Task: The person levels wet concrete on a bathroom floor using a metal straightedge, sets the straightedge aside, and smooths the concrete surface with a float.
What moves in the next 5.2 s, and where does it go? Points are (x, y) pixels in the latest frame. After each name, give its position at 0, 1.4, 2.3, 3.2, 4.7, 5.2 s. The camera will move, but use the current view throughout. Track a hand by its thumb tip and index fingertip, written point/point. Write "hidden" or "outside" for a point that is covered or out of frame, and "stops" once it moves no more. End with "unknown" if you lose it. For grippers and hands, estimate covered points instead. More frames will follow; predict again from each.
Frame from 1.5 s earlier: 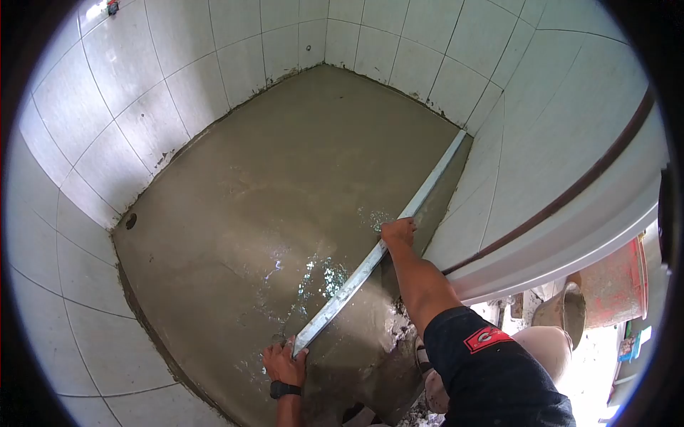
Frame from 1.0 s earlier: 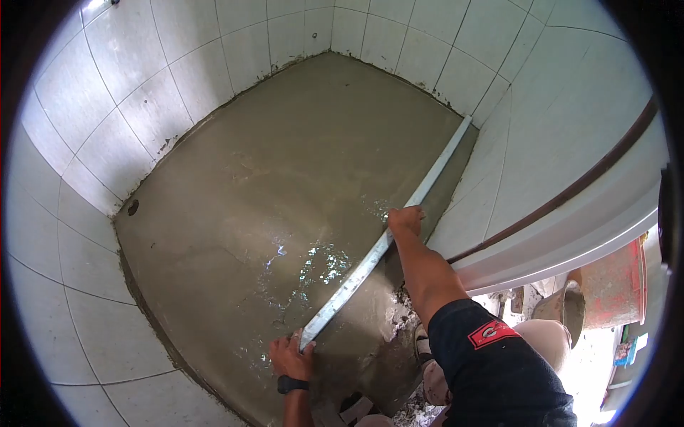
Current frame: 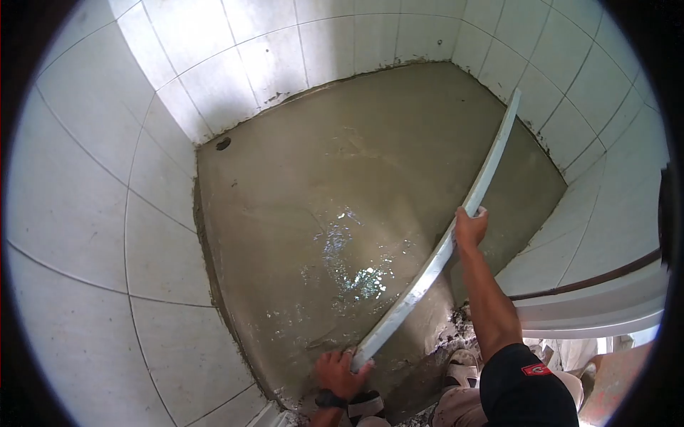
long metal straightedge: (460, 226) (443, 227) (430, 277) (475, 364) (503, 353) (505, 353)
left hand: (368, 364)/(352, 349) (371, 354)/(359, 333) (364, 260)/(364, 252) (425, 347)/(425, 331) outside/(446, 411) outside/(491, 411)
right hand: (458, 208)/(477, 208) (445, 225)/(438, 212) (426, 294)/(433, 258) (482, 384)/(488, 358) (498, 368)/(502, 342) (498, 365)/(502, 340)

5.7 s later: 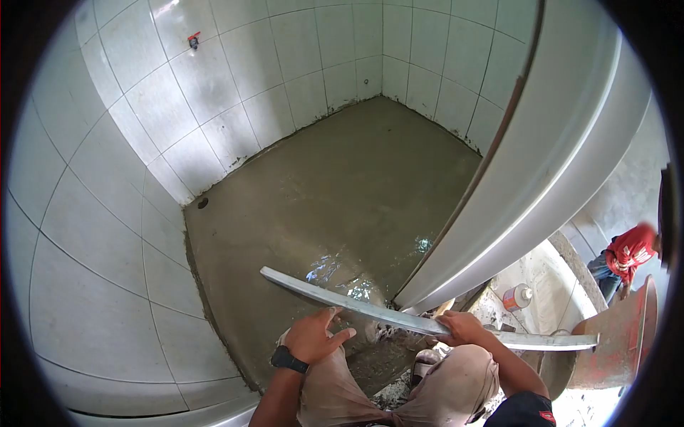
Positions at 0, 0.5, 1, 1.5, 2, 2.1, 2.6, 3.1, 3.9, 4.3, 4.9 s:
long metal straightedge: (440, 329) (499, 343) (577, 317) (617, 307) (609, 301) (604, 301) (602, 306) (594, 300) stops
left hand: (352, 334)/(337, 311) (366, 334)/(349, 309) (371, 334)/(352, 312) (378, 331)/(363, 308) (379, 329)/(360, 303) (379, 330)/(356, 307) (359, 311)/(342, 292) (338, 331)/(352, 308) (371, 336)/(352, 311) (378, 340)/(365, 318) (369, 343)/(354, 315)
right hand: (437, 340)/(437, 321) (487, 354)/(488, 337) (575, 330)/(578, 311) (642, 312)/(647, 291) (625, 315)/(631, 295) (618, 315)/(625, 297) (602, 315)/(608, 300) (599, 310)/(608, 292) (439, 323)/(442, 324) (463, 368)/(467, 370) (457, 349)/(463, 349)

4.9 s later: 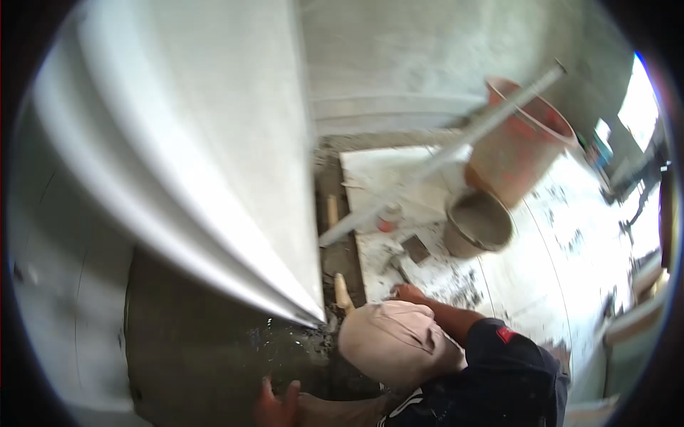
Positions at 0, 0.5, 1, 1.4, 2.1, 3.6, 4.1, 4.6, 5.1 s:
rectangular float with wooden handle: (332, 210) (332, 210) (332, 210) (332, 210) (333, 208) (464, 275) (450, 243) (427, 196) (296, 337)
claw hammer: (401, 270) (402, 272) (413, 237) (417, 241) (417, 241) (417, 241) (417, 241) hidden hidden
left hand: (298, 385)/(271, 376) (300, 358)/(274, 349) (293, 371)/(272, 362) (286, 377)/(278, 365) (296, 366)/(288, 358) (315, 386)/(300, 378) (266, 277)/(230, 316) unknown
right hand: (387, 300)/(393, 293) (413, 298)/(420, 291) (420, 256)/(425, 250) (473, 310)/(478, 303) (332, 208)/(335, 200) (490, 257)/(492, 257) (548, 146)/(542, 160) (466, 178)/(467, 166) (278, 401)/(279, 380)

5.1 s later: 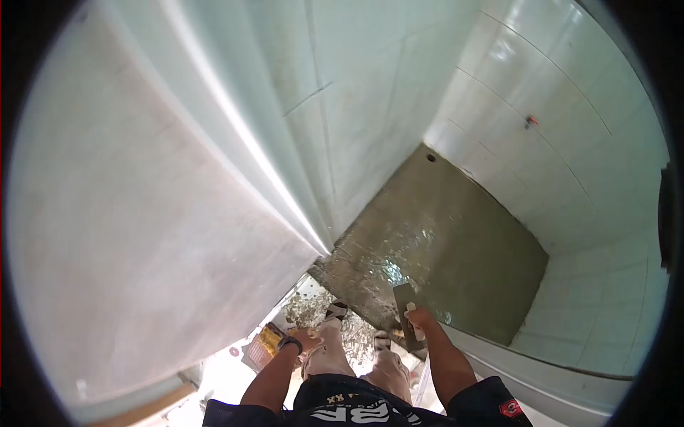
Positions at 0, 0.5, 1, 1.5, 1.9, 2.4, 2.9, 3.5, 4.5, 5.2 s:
rectangular float with wooden handle: (410, 317) (422, 297) (359, 305) (380, 314) (397, 321) (419, 307) (426, 306) (424, 300) (424, 296) (396, 305)
left hand: (323, 340)/(311, 339) (333, 406)/(327, 406) outside (426, 399)/(429, 398) (421, 417)/(423, 416) outside outside outside outside (327, 416)/(320, 413)
right hand: (403, 314)/(408, 320) (408, 298)/(411, 304) (367, 347)/(365, 344) (336, 395)/(336, 389) (337, 395)/(338, 388) (413, 337)/(413, 328) (422, 336)/(423, 331) (420, 324)/(421, 321) (412, 324)/(413, 318) (392, 323)/(404, 311)

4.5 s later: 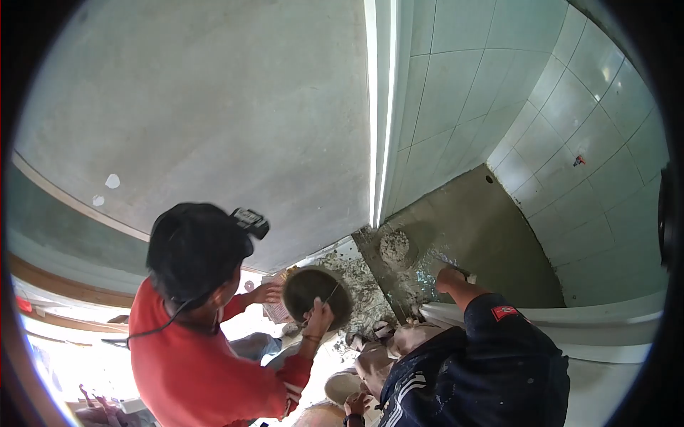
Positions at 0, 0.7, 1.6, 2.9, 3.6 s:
rectangular float with wooden handle: (454, 275) (431, 271) (426, 267) (413, 275) (432, 246)
left hand: (364, 391)/(365, 392) (332, 354)/(323, 351) (402, 231)/(405, 222) (413, 213)/(414, 203) (415, 207)/(420, 195)
right hand: (442, 286)/(444, 283) (425, 282)/(437, 277) (420, 273)/(425, 276) (410, 279)/(412, 281) (423, 253)/(429, 256)

